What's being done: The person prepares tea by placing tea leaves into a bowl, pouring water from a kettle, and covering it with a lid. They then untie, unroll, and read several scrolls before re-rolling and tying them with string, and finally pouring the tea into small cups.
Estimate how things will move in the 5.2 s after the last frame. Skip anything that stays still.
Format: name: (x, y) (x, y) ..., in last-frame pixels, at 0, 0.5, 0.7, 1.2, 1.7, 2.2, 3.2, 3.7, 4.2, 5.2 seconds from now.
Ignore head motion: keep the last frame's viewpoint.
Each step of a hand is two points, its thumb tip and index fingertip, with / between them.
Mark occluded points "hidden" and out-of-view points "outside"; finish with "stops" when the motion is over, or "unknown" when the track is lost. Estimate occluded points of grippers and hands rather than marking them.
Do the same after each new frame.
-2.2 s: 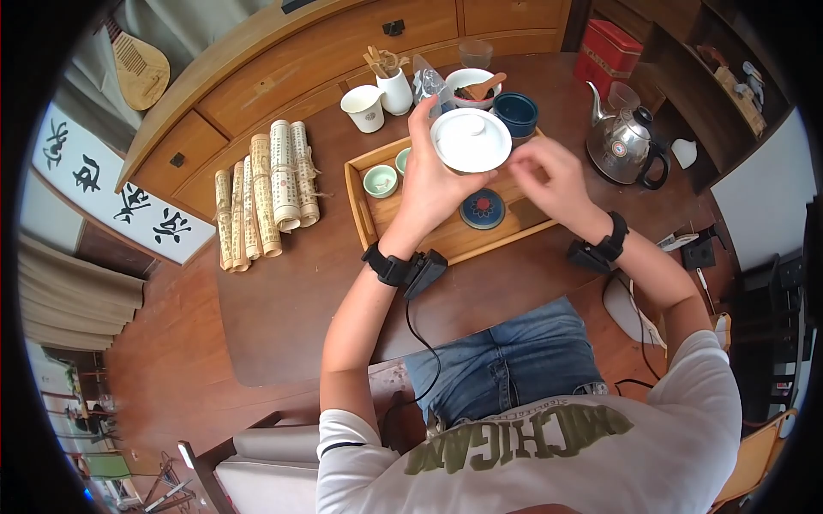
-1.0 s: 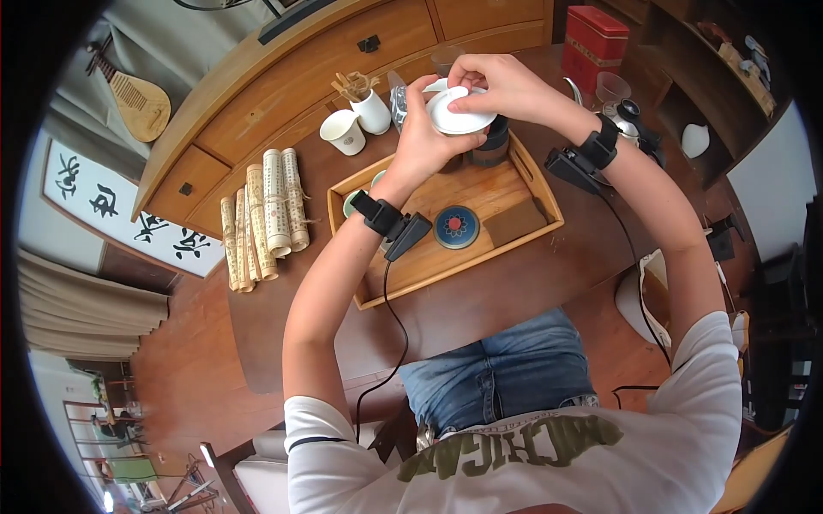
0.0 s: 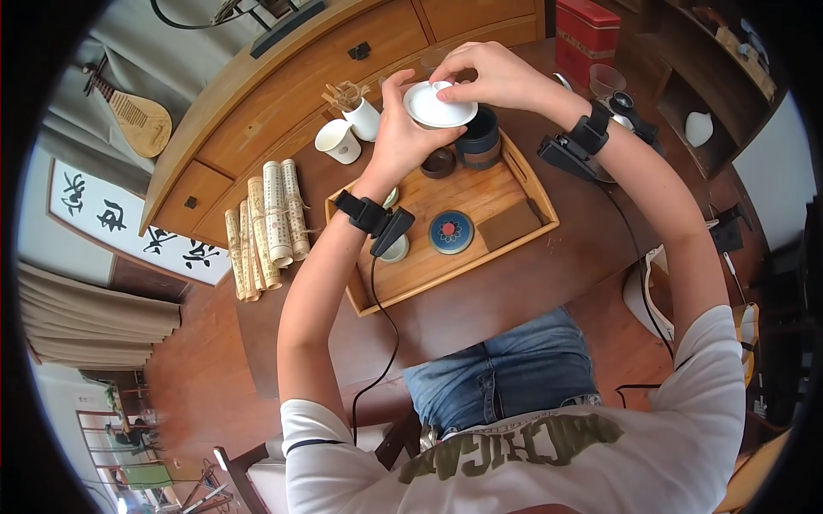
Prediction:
white porcelain gaiwan bowl: (438, 112) (444, 112) (445, 112) (446, 111) (448, 110) (456, 109) stops
white porcelain gaiwan lid: (441, 102) (448, 103) (450, 103) (453, 102) (454, 102) (462, 104) stops
left hand: (466, 132)/(411, 72) (462, 136)/(424, 70) (462, 136)/(429, 69) (459, 135)/(433, 69) (461, 136)/(439, 67) (464, 136)/(451, 67) (460, 129)/(461, 64) stops
right hand: (443, 100)/(439, 83) (455, 103)/(449, 87) (458, 103)/(452, 86) (461, 101)/(454, 86) (464, 101)/(458, 84) (473, 102)/(466, 87) stops

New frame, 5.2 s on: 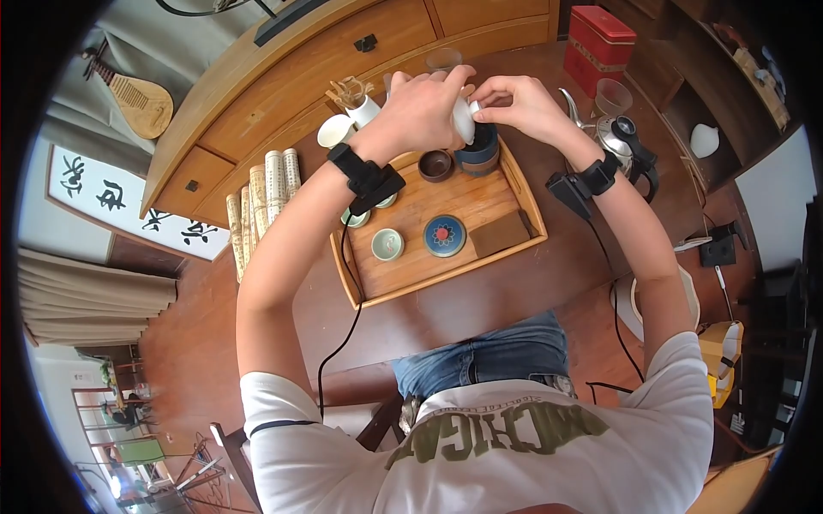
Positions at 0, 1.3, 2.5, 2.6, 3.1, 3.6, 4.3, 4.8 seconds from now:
white porcelain gaiwan bowl: (455, 120) (453, 112) (464, 114) (464, 114) (456, 111) (454, 109) (463, 114) (473, 114)
left hand: (455, 140)/(469, 77) (463, 139)/(466, 71) (462, 143)/(479, 77) (462, 141)/(479, 75) (466, 136)/(468, 69) (459, 134)/(464, 68) (461, 137)/(477, 76) (465, 137)/(488, 80)
right hand: (476, 114)/(471, 102) (478, 109)/(474, 97) (486, 115)/(481, 102) (486, 115)/(482, 101) (480, 108)/(479, 96) (476, 107)/(475, 93) (484, 113)/(483, 100) (491, 116)/(490, 103)

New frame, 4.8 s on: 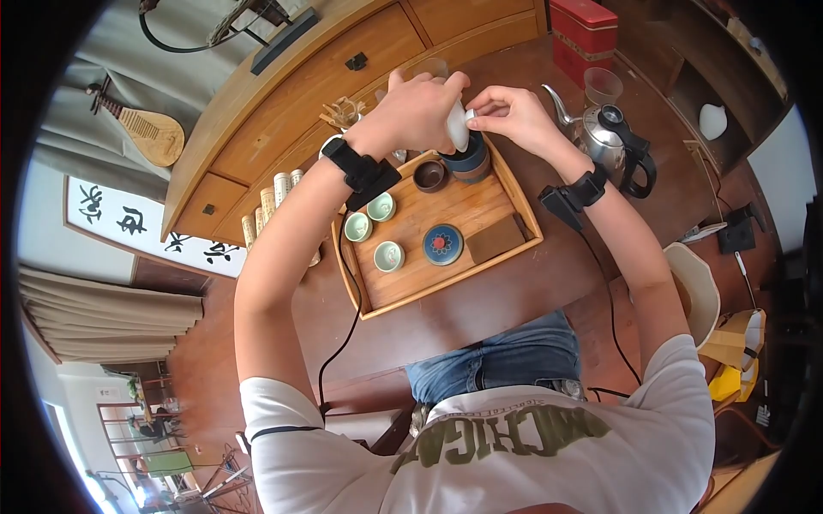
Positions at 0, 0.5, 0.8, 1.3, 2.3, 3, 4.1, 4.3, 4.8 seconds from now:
white porcelain gaiwan bowl: (451, 125) (455, 123) (453, 128) (447, 128) (446, 130) (447, 130) (397, 236) (406, 253) (405, 262)
white porcelain gaiwan lid: (460, 123) (464, 122) (462, 127) (456, 126) (456, 128) (458, 127) (395, 230) (403, 247) (402, 258)
left hand: (447, 148)/(463, 88) (449, 146)/(467, 90) (446, 148)/(464, 95) (445, 141)/(464, 106) (446, 142)/(457, 108) (452, 147)/(454, 96) (413, 251)/(363, 214) (420, 266)/(371, 236) (419, 278)/(370, 248)
right hand: (469, 124)/(469, 110) (474, 122)/(473, 111) (470, 125)/(470, 114) (465, 124)/(468, 111) (464, 129)/(467, 116) (467, 129)/(468, 114) (441, 250)/(438, 246) (448, 239)/(447, 237) (443, 240)/(438, 231)

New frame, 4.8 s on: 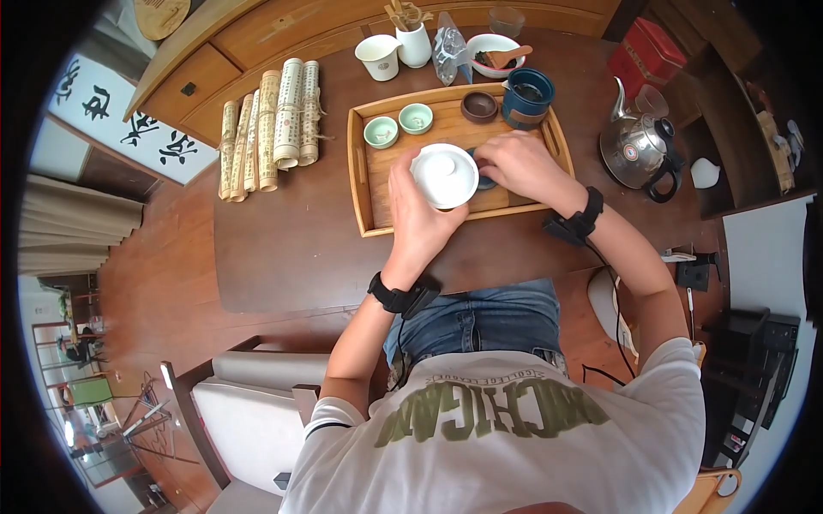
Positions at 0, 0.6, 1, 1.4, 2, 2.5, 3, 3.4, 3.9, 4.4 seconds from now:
white porcelain gaiwan bowl: (444, 180) (476, 180) (467, 178) stops
white porcelain gaiwan lid: (444, 173) (477, 178) (468, 173) stops
blue lid with red knob: (482, 170) (479, 142) (487, 89) (528, 82) (526, 85) (530, 83) (536, 60) (535, 68) (545, 68) (547, 72)
dark blue ceramic tea strainer: (529, 90) (529, 90) (529, 90) (529, 90) (529, 90) (530, 91) (535, 71) (534, 78) (539, 78) (540, 82)
left hand: (458, 200)/(417, 150) (482, 194)/(450, 141) (477, 199)/(446, 145) (451, 228)/(429, 187) (370, 241)/(362, 227) (364, 227)/(357, 218) unknown
right hand: (487, 171)/(484, 160) (491, 144)/(490, 132) (497, 88)/(498, 79) (538, 80)/(535, 70) (538, 82)/(533, 70) (524, 105)/(524, 59) (526, 78)/(534, 38) (524, 87)/(534, 50) (537, 68)/(544, 60) (544, 67)/(544, 64)

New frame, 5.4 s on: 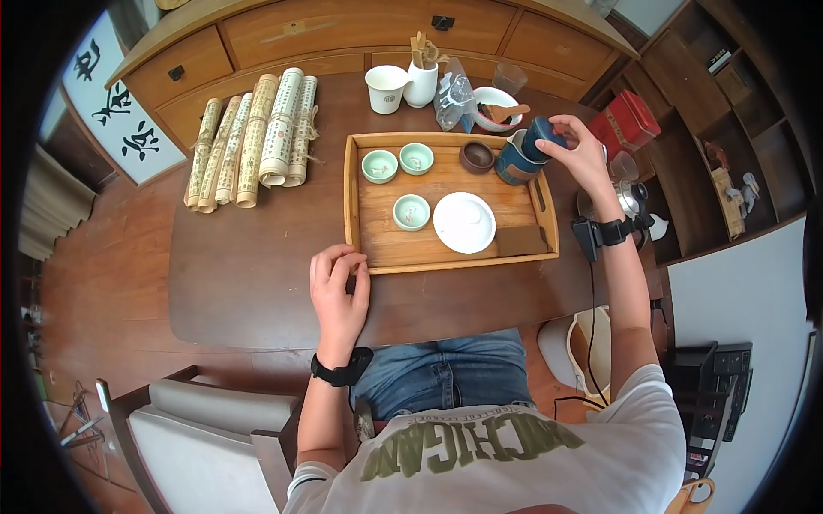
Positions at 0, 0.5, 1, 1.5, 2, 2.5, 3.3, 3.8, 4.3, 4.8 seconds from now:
blue lid with red knob: (549, 134) (549, 135) (544, 137) (536, 144) (534, 144) (548, 128) (549, 130) (561, 112) (563, 125) (566, 115)
right hand: (539, 143)/(551, 122) (543, 140)/(552, 122) (533, 153)/(545, 123) (527, 161)/(537, 133) (542, 140)/(543, 129) (556, 122)/(552, 120) (558, 126)/(555, 120) (572, 107)/(566, 102) (572, 119)/(564, 114) (575, 110)/(569, 104)

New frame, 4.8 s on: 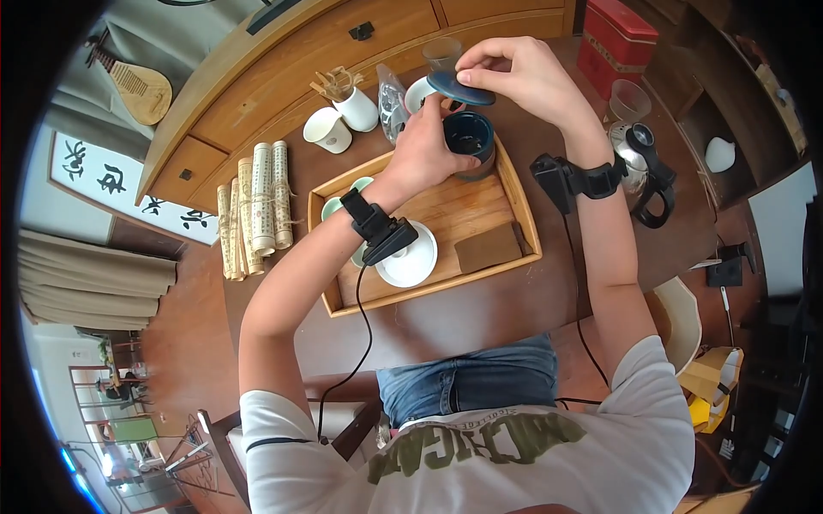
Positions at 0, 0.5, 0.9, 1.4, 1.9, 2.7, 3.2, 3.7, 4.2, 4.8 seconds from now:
blue lid with red knob: (460, 87) (470, 65) (472, 60) (471, 58) (470, 56) (468, 59) (471, 57) (466, 74) (455, 112) (437, 110)
dark blue ceramic tea strainer: (467, 136) (464, 122) (464, 121) (466, 124) (467, 122) (473, 122) (472, 126) (462, 118) (455, 126) (439, 125)
left hand: (476, 163)/(447, 99) (480, 147)/(442, 86) (475, 143)/(443, 82) (470, 146)/(451, 82) (473, 131)/(451, 86) (469, 148)/(464, 83) (459, 151)/(479, 100) (469, 147)/(442, 74) (468, 143)/(436, 67) (447, 141)/(426, 82)
right hand: (464, 77)/(464, 69) (474, 54)/(476, 44) (478, 52)/(477, 41) (480, 49)/(476, 40) (478, 47)/(474, 35) (479, 49)/(473, 39) (480, 45)/(475, 35) (469, 65)/(467, 55) (458, 107)/(458, 96) (453, 87)/(450, 67)

